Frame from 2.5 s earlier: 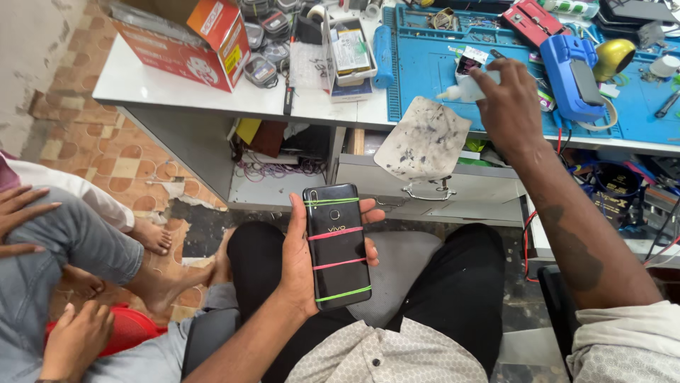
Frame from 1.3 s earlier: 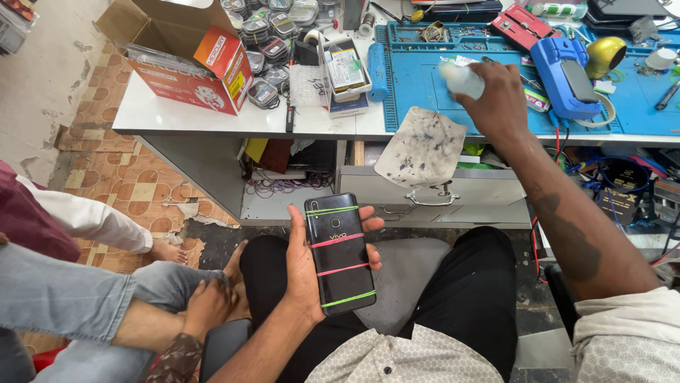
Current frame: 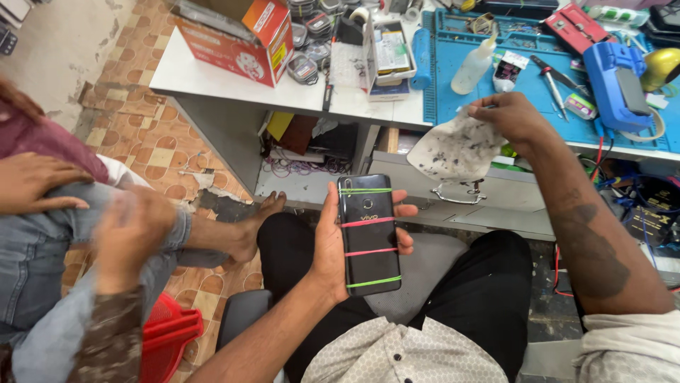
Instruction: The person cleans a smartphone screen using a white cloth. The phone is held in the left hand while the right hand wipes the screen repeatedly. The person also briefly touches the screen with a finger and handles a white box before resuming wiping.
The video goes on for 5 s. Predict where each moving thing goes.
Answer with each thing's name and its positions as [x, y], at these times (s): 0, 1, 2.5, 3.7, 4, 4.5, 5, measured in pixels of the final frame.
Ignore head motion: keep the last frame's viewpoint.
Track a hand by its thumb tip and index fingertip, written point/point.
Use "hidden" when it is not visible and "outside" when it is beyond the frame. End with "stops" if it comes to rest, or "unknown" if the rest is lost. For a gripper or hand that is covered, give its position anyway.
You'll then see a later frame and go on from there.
black smartphone with rubber bands: [369, 235] [387, 254] [396, 259] [406, 278] [408, 281] [412, 256] [408, 259]
stained white cloth: [457, 147] [420, 230] [419, 246] [454, 261] [474, 246] [478, 270] [470, 261]
left hand: [327, 183]/[402, 193] [353, 200]/[413, 239] [373, 220]/[424, 220] [411, 235]/[439, 251] [381, 220]/[443, 242] [443, 289]/[424, 209] [432, 281]/[427, 211]
right hand: [472, 111]/[470, 114] [426, 234]/[420, 227] [417, 218]/[412, 210] [464, 236]/[463, 247] [496, 238]/[499, 257] [497, 232]/[489, 225] [469, 243]/[471, 226]

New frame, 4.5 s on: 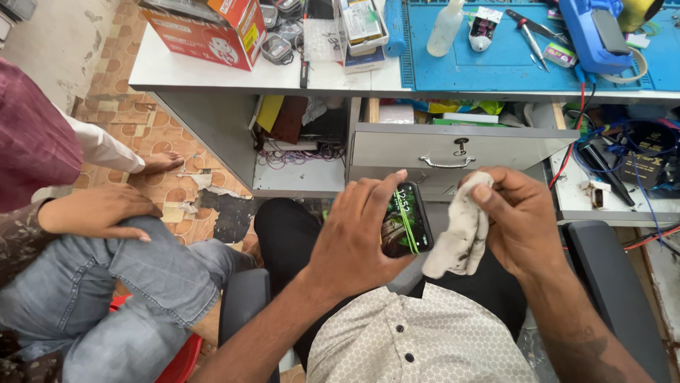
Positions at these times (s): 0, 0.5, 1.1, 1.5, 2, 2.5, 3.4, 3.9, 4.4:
black smartphone with rubber bands: [393, 221] [389, 225] [389, 229] [392, 230] [378, 206] [365, 210] [365, 238] [373, 241] [372, 242]
stained white cloth: [461, 229] [451, 220] [426, 209] [433, 223] [430, 256] [442, 228] [425, 254] stops
left hand: [427, 251]/[400, 173] [417, 245]/[402, 174] [405, 249]/[398, 183] [403, 247]/[401, 183] [398, 228]/[370, 162] [398, 210]/[376, 175] [322, 199]/[366, 199] [330, 207]/[374, 206] [331, 207]/[374, 207]
right hand: [478, 190]/[469, 185] [451, 204]/[451, 186] [444, 229]/[420, 212] [447, 221]/[419, 209] [440, 251]/[423, 242] [454, 201]/[439, 199] [427, 263]/[427, 236] stops

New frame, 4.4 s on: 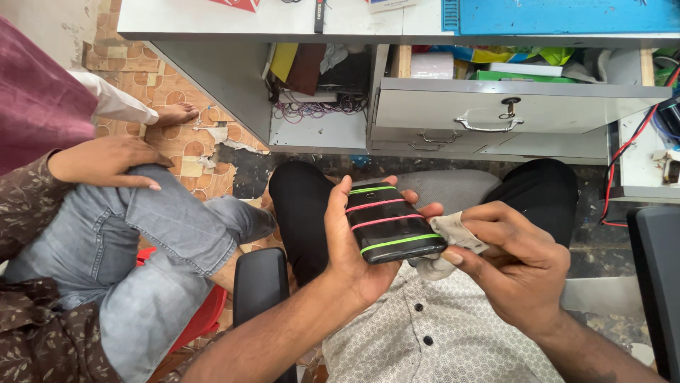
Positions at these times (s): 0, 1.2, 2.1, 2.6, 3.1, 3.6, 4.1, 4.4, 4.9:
black smartphone with rubber bands: [389, 221] [387, 205] [398, 223] [362, 202] [378, 171] [373, 194] [385, 200] [387, 204] [386, 208]
stained white cloth: [450, 240] [441, 202] [407, 174] [387, 214] [406, 262] [431, 279] [461, 229] [473, 222] [470, 222]
left hand: [344, 180]/[394, 181] [338, 152]/[416, 142] [364, 154]/[430, 161] [312, 151]/[354, 142] [343, 153]/[396, 132] [295, 148]/[413, 163] [306, 156]/[418, 184] [313, 157]/[421, 176] [318, 153]/[419, 178]
right hand: [449, 252]/[458, 224] [396, 263]/[388, 237] [397, 256]/[402, 161] [400, 255]/[387, 221] [418, 223]/[398, 214] [430, 255]/[408, 246] [490, 196]/[449, 196] [500, 193]/[468, 178] [496, 198]/[468, 182]

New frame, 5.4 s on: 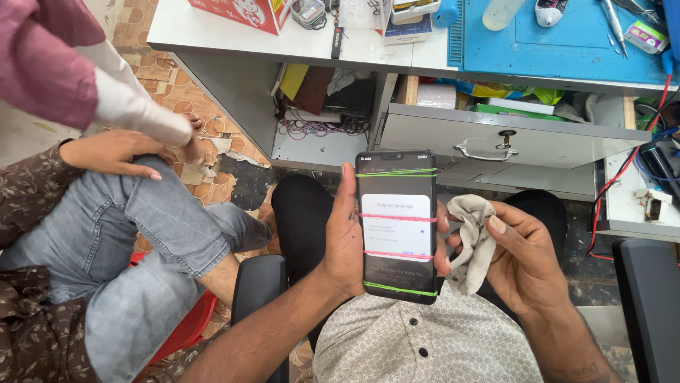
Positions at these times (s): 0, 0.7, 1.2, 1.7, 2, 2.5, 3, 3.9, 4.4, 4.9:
black smartphone with rubber bands: [397, 227] [403, 215] [408, 220] [398, 219] [404, 227] [416, 270] [414, 291] [408, 290] [411, 260] [399, 199]
stained white cloth: [471, 242] [450, 255] [450, 252] [448, 262] [450, 262] [488, 287] [485, 302] [474, 302] [480, 257] [462, 255]
left hand: [343, 170]/[432, 185] [349, 179]/[432, 189] [358, 188]/[439, 201] [348, 169]/[426, 185] [348, 172]/[430, 187] [368, 252]/[417, 258] [381, 301]/[415, 284] [398, 274]/[422, 279] [343, 162]/[399, 196] [370, 156]/[431, 176]
right hand: [495, 221]/[469, 206] [428, 253]/[419, 236] [431, 248]/[421, 244] [431, 266]/[427, 267] [428, 268]/[417, 254] [456, 295]/[446, 259] [475, 321]/[443, 277] [449, 311]/[438, 277] [457, 258]/[456, 238] [461, 207]/[443, 214]

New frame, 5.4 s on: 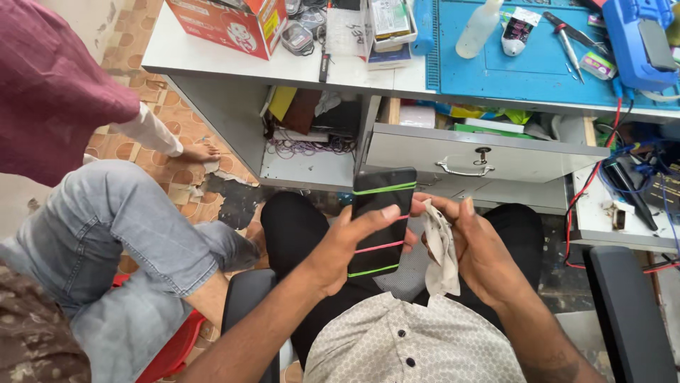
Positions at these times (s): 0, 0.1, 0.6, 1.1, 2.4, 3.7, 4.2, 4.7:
black smartphone with rubber bands: [380, 223] [384, 226] [394, 221] [408, 219] [385, 225] [384, 248] [389, 245] [378, 233]
stained white cloth: [440, 251] [441, 249] [444, 244] [477, 238] [422, 188] [407, 193] [404, 202] [380, 231]
left hand: [393, 210]/[417, 204] [398, 216]/[418, 206] [410, 226]/[425, 216] [422, 227]/[441, 226] [345, 172]/[411, 191] [361, 188]/[415, 200] [367, 189]/[405, 198] [355, 185]/[401, 196]
right hand: [465, 203]/[419, 202] [450, 213]/[423, 199] [449, 220]/[443, 211] [484, 198]/[470, 209] [423, 195]/[426, 182] [372, 274]/[374, 190] [391, 268]/[377, 203] [391, 270]/[367, 217]

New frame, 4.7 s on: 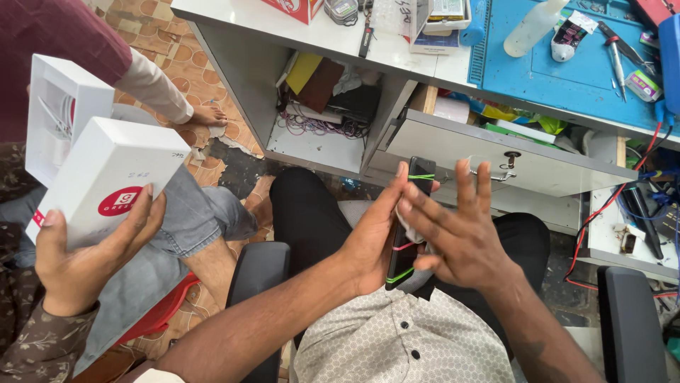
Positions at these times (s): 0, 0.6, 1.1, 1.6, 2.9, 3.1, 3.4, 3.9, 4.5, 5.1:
black smartphone with rubber bands: [408, 226] [403, 216] [400, 215] [392, 213] [388, 217] [383, 209] [386, 213] [392, 216] [394, 220] [394, 223]
stained white cloth: [410, 223] [405, 223] [416, 227] [429, 248] [416, 267] [417, 261] [423, 266] [412, 276] [414, 276] [473, 244]
left hand: [395, 173]/[435, 191] [379, 163]/[422, 184] [369, 164]/[421, 188] [348, 160]/[413, 183] [340, 169]/[402, 188] [338, 168]/[401, 185] [338, 164]/[407, 179] [340, 164]/[411, 187] [346, 167]/[416, 187] [344, 166]/[426, 181]
right hand: [418, 265]/[398, 208] [412, 267]/[389, 215] [404, 282]/[384, 236] [399, 274]/[396, 266] [395, 283]/[388, 286] [384, 279]/[377, 277] [411, 281]/[405, 284] [390, 295]/[382, 293] [392, 295]/[380, 294] [497, 223]/[483, 214]

